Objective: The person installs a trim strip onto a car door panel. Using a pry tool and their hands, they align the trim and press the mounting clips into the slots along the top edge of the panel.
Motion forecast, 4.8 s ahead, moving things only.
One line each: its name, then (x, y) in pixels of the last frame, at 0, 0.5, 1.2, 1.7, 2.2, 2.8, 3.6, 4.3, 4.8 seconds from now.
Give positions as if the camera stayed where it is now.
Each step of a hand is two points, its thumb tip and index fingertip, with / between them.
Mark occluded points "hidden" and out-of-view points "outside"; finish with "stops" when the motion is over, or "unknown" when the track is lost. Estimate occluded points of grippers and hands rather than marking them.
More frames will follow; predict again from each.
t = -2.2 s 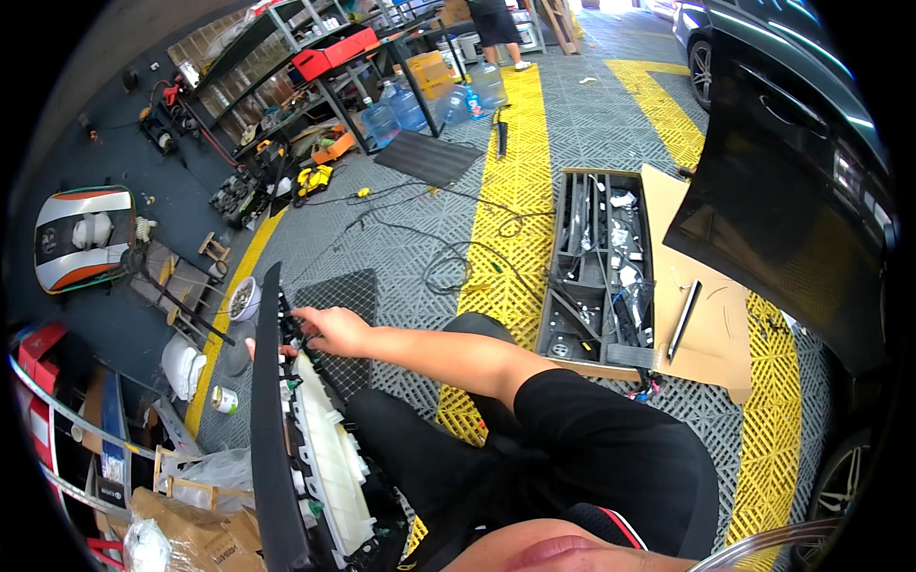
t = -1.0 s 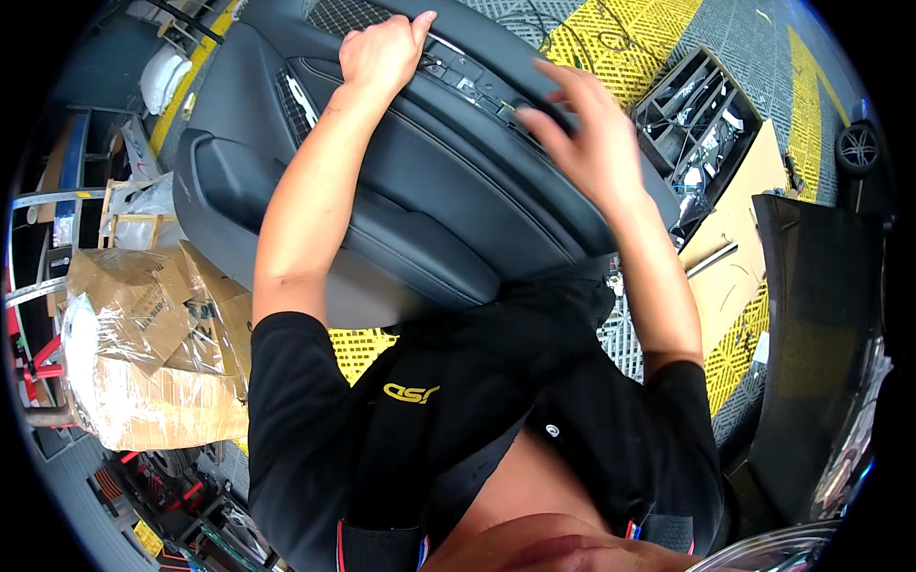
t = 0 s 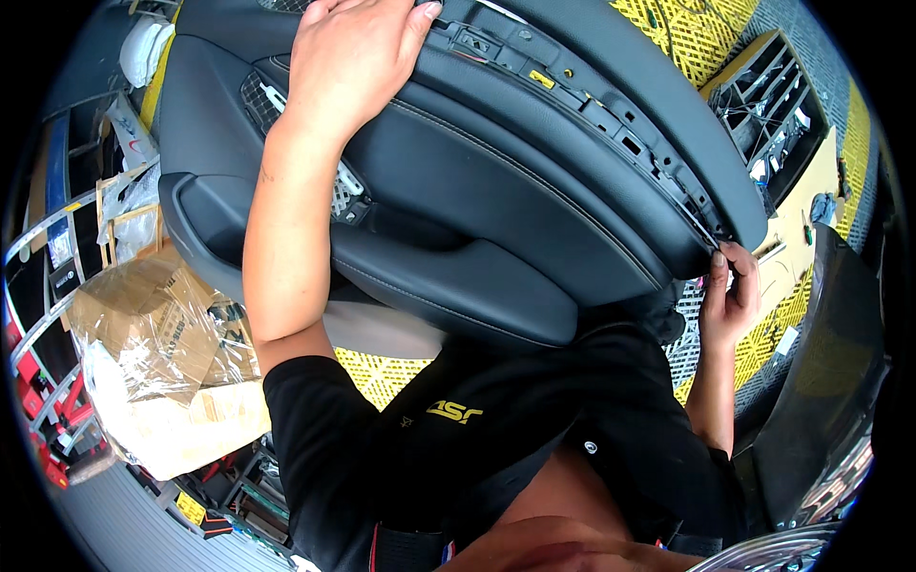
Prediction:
black car door panel: (444, 169) (448, 180) (448, 189) (536, 197) (560, 197) (574, 203) (569, 195) (554, 192) (549, 197)
thin silver trim strip: (558, 103) (558, 104) (551, 105) (627, 157) (614, 157) (626, 157) (619, 150) (587, 130) (584, 134)
left hand: (427, 8)/outside (428, 11)/outside (433, 53)/(444, 45) (590, 141)/(622, 137) (565, 134)/(600, 134) (562, 127)/(596, 126) (587, 137)/(612, 136) (656, 212)/(676, 206) (654, 226)/(678, 215)
right hand: (718, 252)/(721, 248) (712, 245)/(718, 229) (708, 239)/(707, 219) (704, 232)/(714, 215) (739, 235)/(745, 219) (717, 238)/(720, 222) (710, 227)/(709, 224) stops

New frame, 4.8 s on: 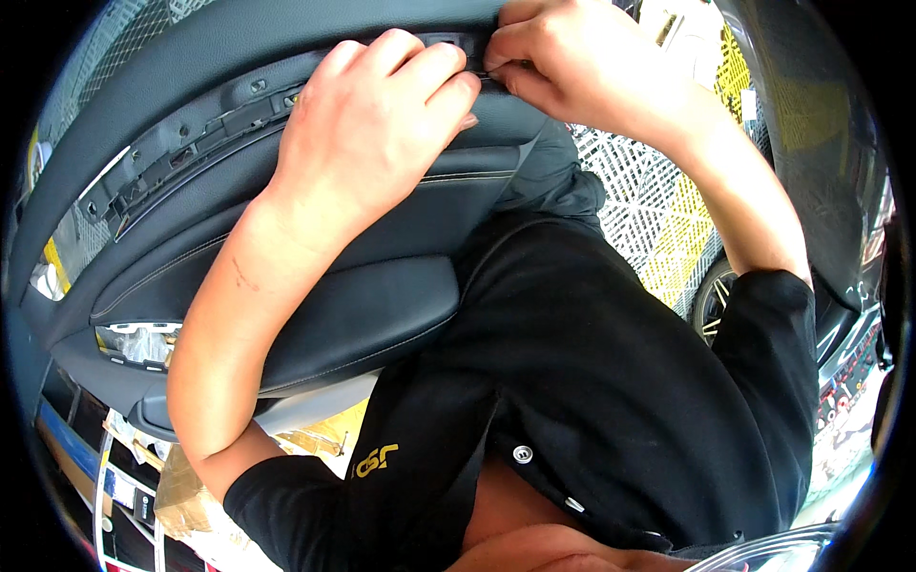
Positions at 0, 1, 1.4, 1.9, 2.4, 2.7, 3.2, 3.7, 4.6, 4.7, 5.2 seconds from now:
black car door panel: (293, 214) (336, 172) (349, 159) (314, 210) (307, 222) (309, 221) (312, 212) (307, 210) (312, 214) stops
thin silver trim strip: (272, 127) (227, 142) (229, 131) (262, 133) (269, 137) (270, 136) (373, 96) (332, 117) (335, 110) stops
left hand: (447, 119)/(461, 85) (444, 72)/(438, 61) (438, 73)/(443, 62) (449, 69)/(446, 54) (455, 68)/(450, 54) (457, 66)/(448, 51) (328, 132)/(335, 98) (306, 130)/(311, 105) (302, 122)/(314, 100) stops
right hand: (515, 69)/(516, 68) (495, 72)/(488, 66) (484, 83)/(478, 79) (506, 69)/(497, 61) (507, 70)/(488, 49) (505, 63)/(486, 43) (499, 70)/(490, 54) (501, 71)/(492, 55) (504, 73)/(489, 60) stops

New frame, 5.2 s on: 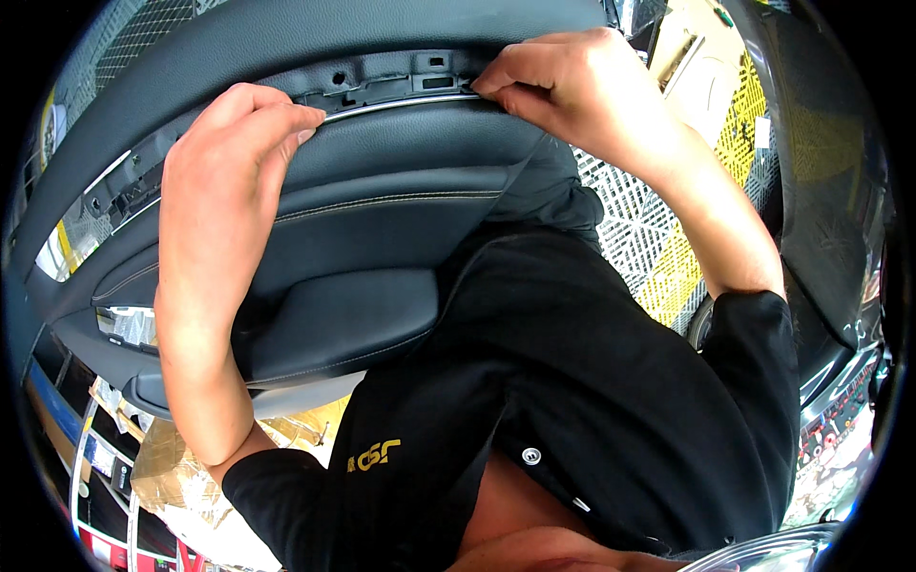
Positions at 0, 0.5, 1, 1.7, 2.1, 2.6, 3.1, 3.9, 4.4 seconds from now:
black car door panel: (298, 217) (297, 216) (299, 216) (291, 226) (278, 234) (283, 236) (285, 238) (285, 250) (264, 251)
thin silver trim strip: (323, 122) (326, 121) (327, 118) (323, 123) (326, 123) (165, 197) (164, 198) (172, 188) (256, 144)
left hand: (295, 132)/(306, 115) (297, 134)/(308, 117) (296, 128)/(309, 107) (277, 151)/(299, 122) (300, 128)/(307, 110) (327, 101)/(321, 96) (304, 101)/(303, 112) (302, 95)/(301, 99) (212, 164)/(221, 140)
right hand: (497, 92)/(483, 77) (500, 101)/(493, 84) (493, 94)/(481, 79) (457, 88)/(441, 68) (376, 92)/(378, 83) (384, 85)/(408, 81) (360, 75)/(389, 65) (374, 92)/(387, 81) (387, 92)/(375, 78)

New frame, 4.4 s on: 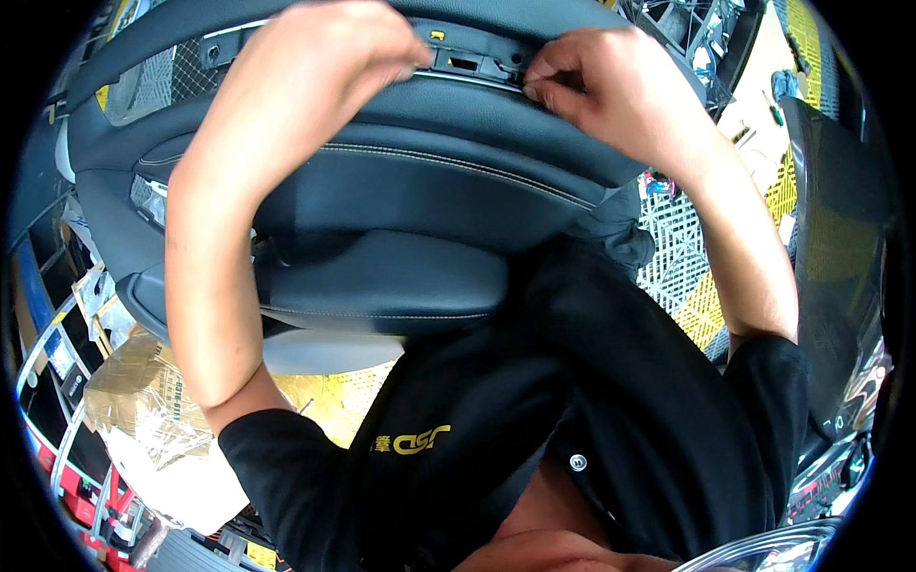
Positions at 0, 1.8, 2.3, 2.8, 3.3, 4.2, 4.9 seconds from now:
black car door panel: (386, 172) (415, 155) (463, 159) (490, 153) (441, 175) (437, 172) (411, 182)
thin silver trim strip: (429, 73) (379, 129) (444, 116) (472, 104) (432, 106) (447, 103) (410, 108)
metal pry tool: hidden hidden hidden hidden hidden (715, 138) (663, 129)
left hand: (395, 63)/(416, 48) (338, 153)/(329, 112) (409, 140)/(389, 105) (462, 147)/(461, 100) (471, 170)/(487, 113) (456, 162)/(464, 110) (474, 159)/(473, 109)
right hand: (547, 88)/(539, 74) (644, 156)/(646, 145) (650, 118)/(662, 113) (679, 100)/(704, 94) (699, 115)/(723, 109) (704, 96)/(694, 94) (834, 319)/(756, 249)

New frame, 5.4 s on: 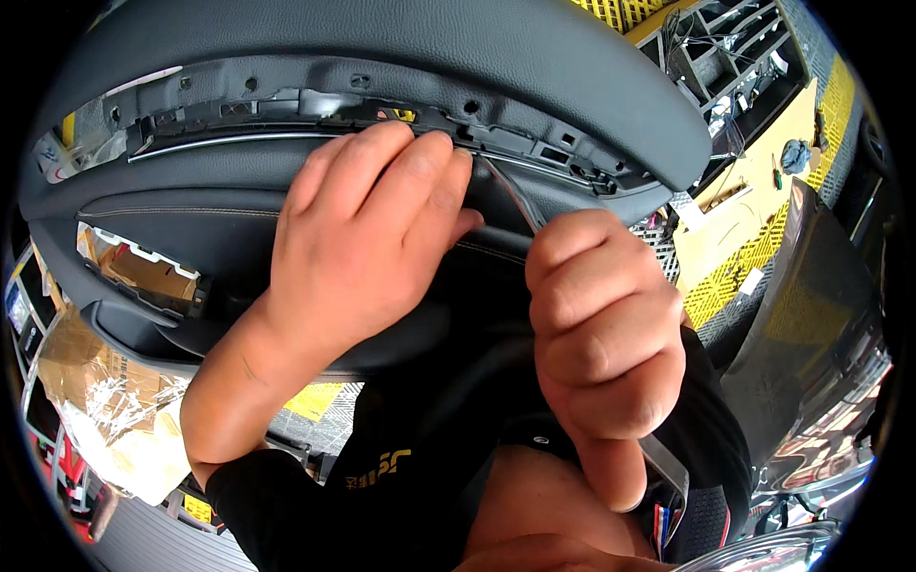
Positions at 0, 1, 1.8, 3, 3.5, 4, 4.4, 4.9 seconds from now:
black car door panel: (365, 222) (381, 198) (388, 196) (382, 210) (379, 212) (368, 206) (356, 214) (310, 226)
thin silver trim strip: (379, 139) (377, 132) (403, 122) (398, 128) (393, 137) (386, 137) (368, 141) (243, 129)
metal pry tool: (594, 329) (541, 305) (520, 313) (503, 314) (534, 327) (567, 324) (567, 331) (685, 203)
left hand: (448, 215)/(465, 154) (436, 192)/(448, 174) (425, 174)/(443, 136) (417, 167)/(444, 147) (424, 172)/(453, 154) (425, 171)/(447, 155) (433, 182)/(441, 160) (405, 174)/(414, 148)
right hand: (614, 507)/(576, 389) (546, 480)/(575, 375) (477, 438)/(527, 352) (453, 427)/(514, 355) (490, 454)/(545, 372) (539, 465)/(575, 365) (562, 489)/(560, 382) (549, 163)/(548, 132)

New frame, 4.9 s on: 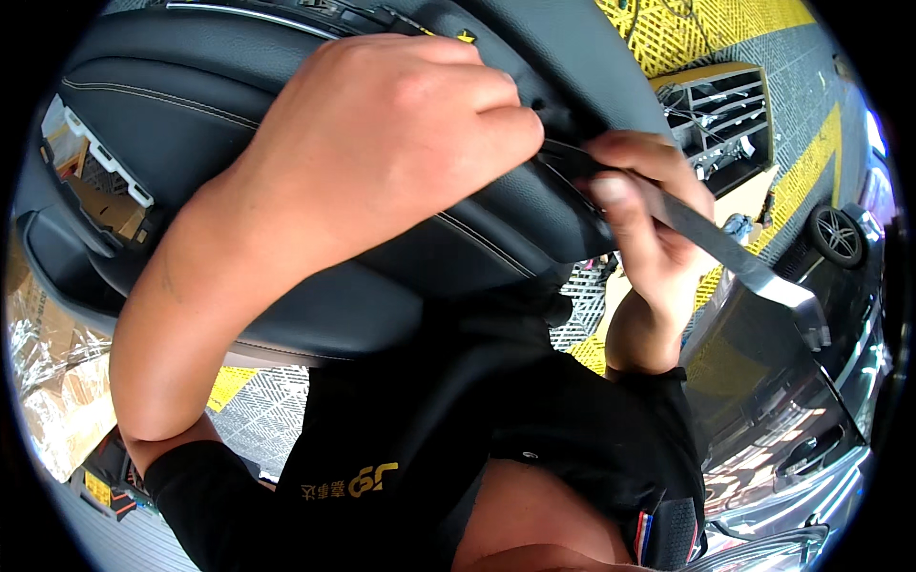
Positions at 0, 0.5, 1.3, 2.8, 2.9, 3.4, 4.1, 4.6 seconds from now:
black car door panel: (336, 164) (371, 170) (395, 173) (399, 176) (402, 175) (405, 196) (414, 189) (358, 172)
thin silver trim strip: (315, 29) (326, 30) (368, 46) (405, 70) (409, 72) (431, 103) (433, 104) (414, 86)
metal pry tool: (701, 232) (662, 229) (660, 238) (640, 256) (630, 262) (685, 274) (664, 290) (683, 238)
left hand: (464, 144)/(483, 123) (481, 146)/(494, 122) (466, 168)/(497, 135) (454, 168)/(495, 130) (454, 166)/(494, 130) (443, 174)/(485, 140) (392, 129)/(407, 93) (373, 102)/(383, 75)
right hand: (602, 176)/(606, 152) (588, 167)/(592, 150) (579, 159)/(583, 147) (550, 169)/(560, 152) (540, 168)/(554, 150) (643, 217)/(655, 197) (635, 231)/(654, 218) (601, 162)/(602, 127)

